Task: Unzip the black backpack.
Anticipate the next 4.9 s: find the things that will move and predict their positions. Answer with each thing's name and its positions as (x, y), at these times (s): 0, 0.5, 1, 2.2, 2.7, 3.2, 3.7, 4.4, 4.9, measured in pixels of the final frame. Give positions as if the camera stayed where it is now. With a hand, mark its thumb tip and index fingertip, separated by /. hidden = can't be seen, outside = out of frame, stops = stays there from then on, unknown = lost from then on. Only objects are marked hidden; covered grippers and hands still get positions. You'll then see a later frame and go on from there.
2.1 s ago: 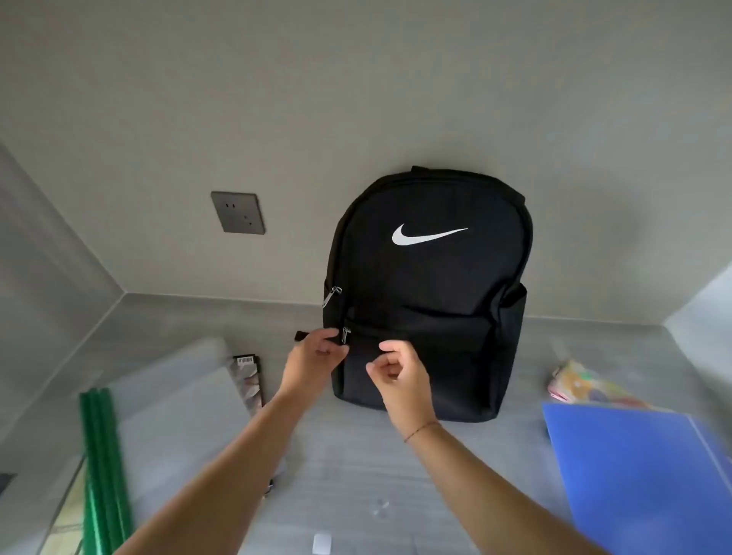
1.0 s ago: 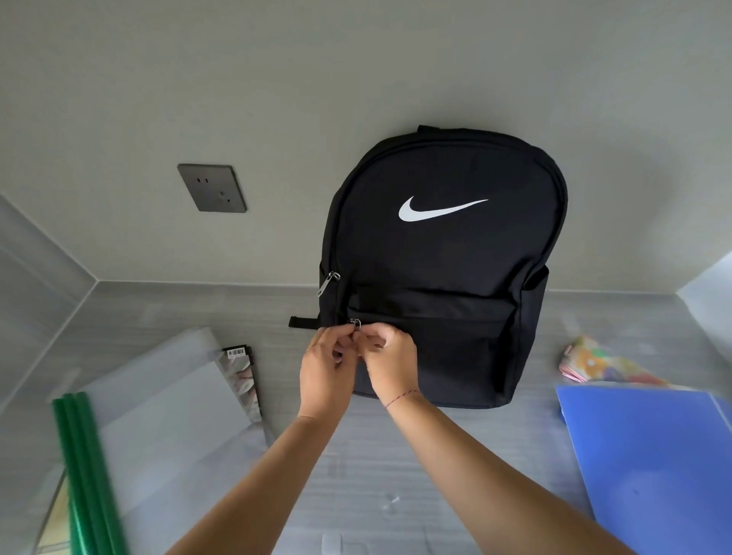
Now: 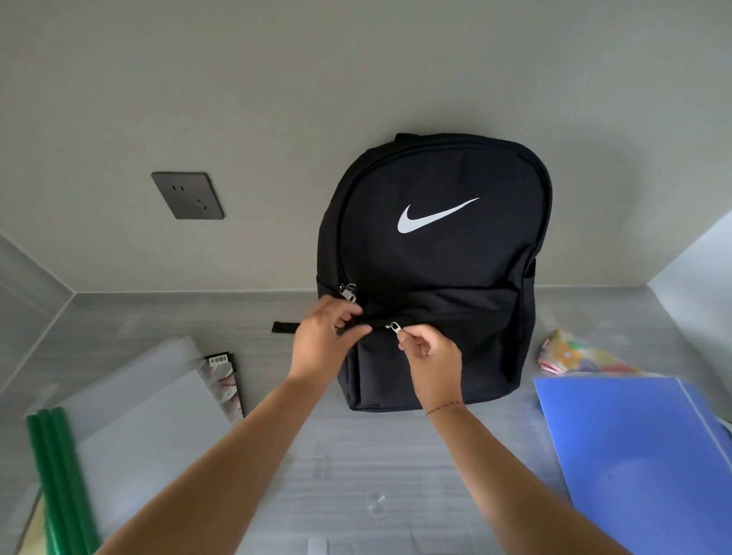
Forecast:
black Nike backpack: (432, 272) (414, 272) (408, 274) (416, 273) (413, 276) (409, 280) (419, 278) (412, 286) (411, 289)
left hand: (363, 323)/(356, 313) (351, 314)/(350, 306) (404, 316)/(399, 311) (305, 287)/(309, 288) (312, 286)/(306, 277) (296, 276)/(290, 263) (320, 289)/(314, 285) (335, 223)/(333, 228) (337, 212)/(326, 203)
right hand: (404, 333)/(398, 334) (450, 325)/(443, 327) (471, 325)/(468, 331) (318, 292)/(317, 266) (321, 289)/(321, 289) (310, 286)/(310, 283) (332, 247)/(333, 248) (380, 186)/(379, 185) (448, 160)/(446, 162)

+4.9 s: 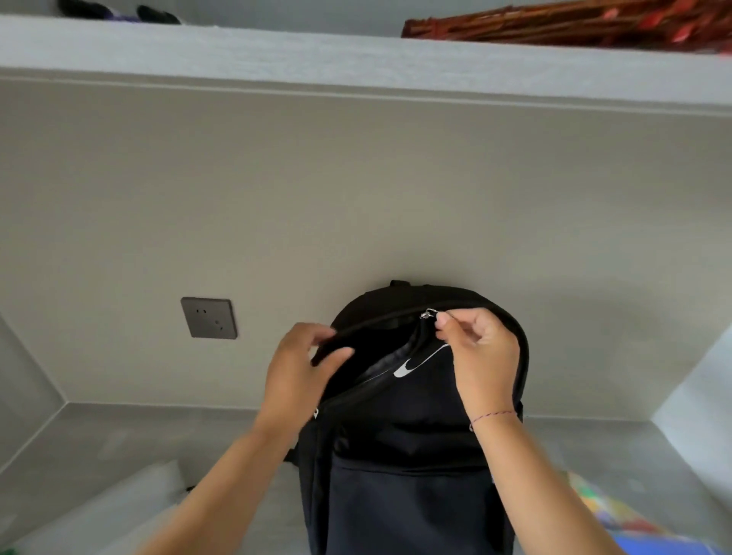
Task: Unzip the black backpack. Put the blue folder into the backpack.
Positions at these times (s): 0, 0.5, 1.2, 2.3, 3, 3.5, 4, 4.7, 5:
black Nike backpack: (412, 433) (421, 432) (438, 434) (428, 432) (421, 422) (414, 418) (394, 457) (365, 554) (373, 544)
left hand: (345, 350)/(336, 342) (415, 329)/(414, 320) (481, 326)/(476, 319) (498, 347)/(491, 345) (397, 358)/(385, 318) (345, 354)/(334, 345) (308, 410)/(299, 403) (252, 545)/(236, 550) (258, 549)/outside
right hand: (443, 314)/(440, 316) (458, 320)/(456, 324) (528, 338)/(528, 348) (519, 417)/(518, 435) (516, 442)/(536, 442) (469, 525)/(485, 540) (508, 492)/(517, 491) outside outside

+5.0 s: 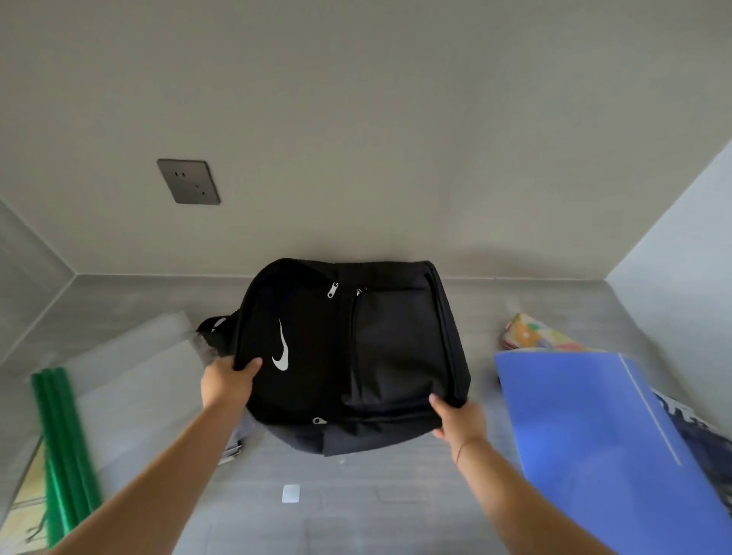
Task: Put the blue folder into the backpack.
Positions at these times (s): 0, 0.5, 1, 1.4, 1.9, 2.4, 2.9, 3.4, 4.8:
black Nike backpack: (349, 355) (368, 361) (376, 365) (380, 360) (353, 364) (364, 374) (361, 375) (366, 359) (372, 342)
left hand: (257, 357)/(251, 367) (272, 357)/(264, 368) (311, 418)/(294, 430) (289, 393)/(283, 392) (302, 404)/(279, 410) (348, 462)/(331, 406) (345, 436)/(336, 425) (324, 287)/(320, 299) (482, 386)/(476, 373)
right hand: (428, 396)/(435, 401) (389, 419)/(400, 427) (448, 375)/(456, 385) (423, 412)/(433, 406) (431, 410)/(437, 408) (412, 479)/(420, 410) (414, 399)/(413, 400) (442, 317)/(440, 325) (587, 403)/(619, 397)

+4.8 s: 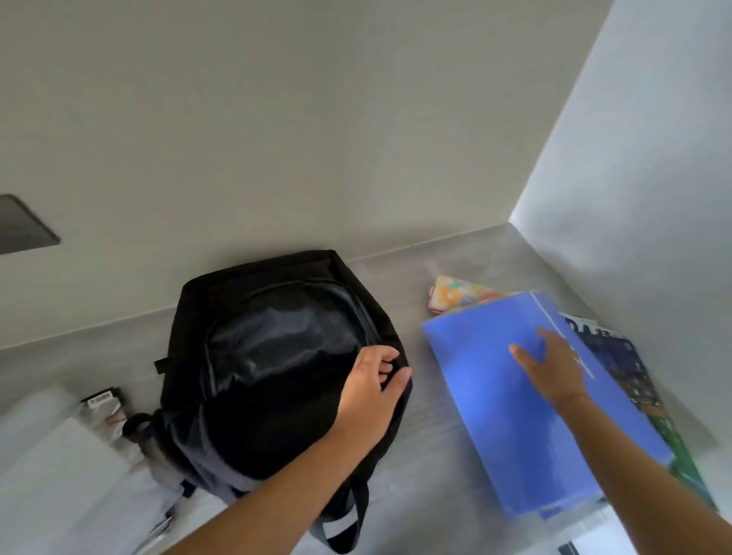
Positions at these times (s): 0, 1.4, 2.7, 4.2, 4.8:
blue plastic folder: (535, 395) (371, 465) (355, 494) (311, 438) (298, 416)
left hand: (410, 372)/(403, 359) (293, 451)/(275, 444) (275, 357)/(270, 364) (285, 372)/(280, 368) (292, 386)/(288, 364)
right hand: (512, 349)/(537, 334) (412, 426)/(416, 427) (398, 473)/(398, 455) (366, 426)/(379, 430) (355, 409)/(380, 380)

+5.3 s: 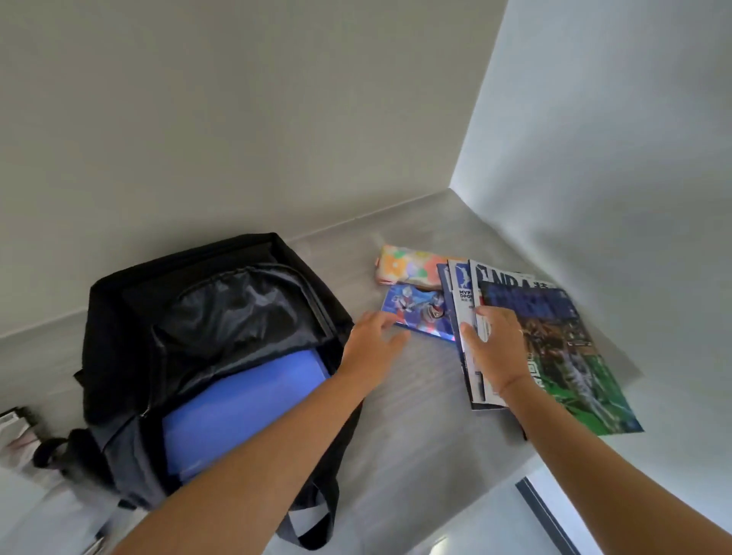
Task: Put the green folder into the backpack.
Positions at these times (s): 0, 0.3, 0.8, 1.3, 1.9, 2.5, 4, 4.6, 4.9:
black Nike backpack: (212, 366) (212, 366) (212, 366) (212, 366) (212, 366) (212, 366) (212, 366) (226, 354) (233, 358)
clear folders with green spines: (34, 515) (34, 515) (34, 515) (34, 515) outside outside (194, 438) (326, 488) (321, 502)
left hand: (407, 331)/(399, 319) (374, 329)/(365, 317) (238, 360)/(221, 343) outside outside outside (171, 435)/(166, 432) (200, 395)/(184, 350) (214, 364)/(204, 354)
right hand: (463, 327)/(476, 312) (393, 332)/(402, 314) (253, 359)/(263, 322) (21, 479)/(19, 441) outside/(16, 457) outside (264, 406)/(275, 380) (372, 467)/(366, 462) (373, 473)/(364, 472)

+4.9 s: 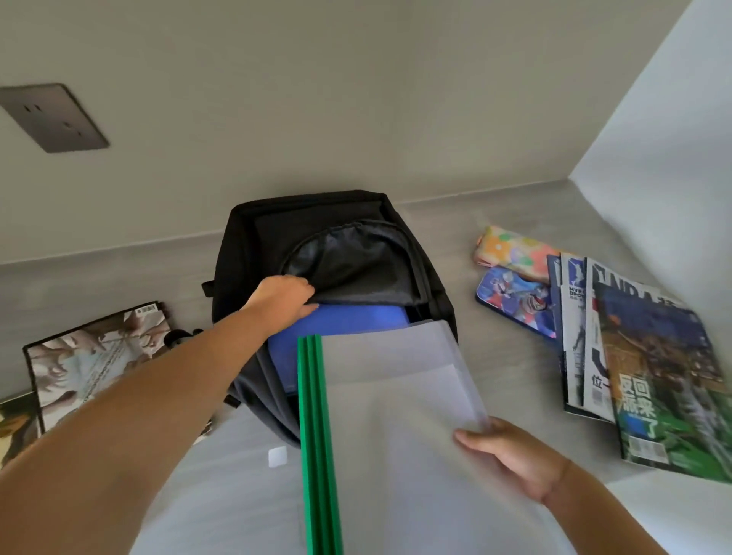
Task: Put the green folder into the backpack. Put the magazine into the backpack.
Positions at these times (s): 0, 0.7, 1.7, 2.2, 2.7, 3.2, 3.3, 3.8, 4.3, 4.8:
clear folders with green spines: (406, 449) (393, 410) (354, 373) (350, 362) (344, 345) (333, 353) stops
stack of NBA magazines: (652, 366) (652, 366) (652, 366) (652, 366) (652, 366) (652, 366) (652, 366) (664, 370) (630, 354) (628, 343)
left hand: (317, 302)/(307, 292) (318, 283)/(305, 280) (327, 292)/(309, 294) (325, 294)/(313, 290) (322, 294)/(307, 292) (401, 324)/(389, 282) (453, 331)/(440, 294) (595, 366)/(560, 333) (605, 341)/(562, 325) (594, 347)/(581, 319)
right hand: (456, 439)/(444, 436) (439, 369)/(430, 377) (403, 390)/(396, 384) (355, 414)/(349, 421) (336, 375)/(338, 372) (425, 365)/(418, 356) (492, 350)/(485, 338) (648, 366)/(676, 359) (652, 372)/(678, 364) (657, 362)/(654, 352)

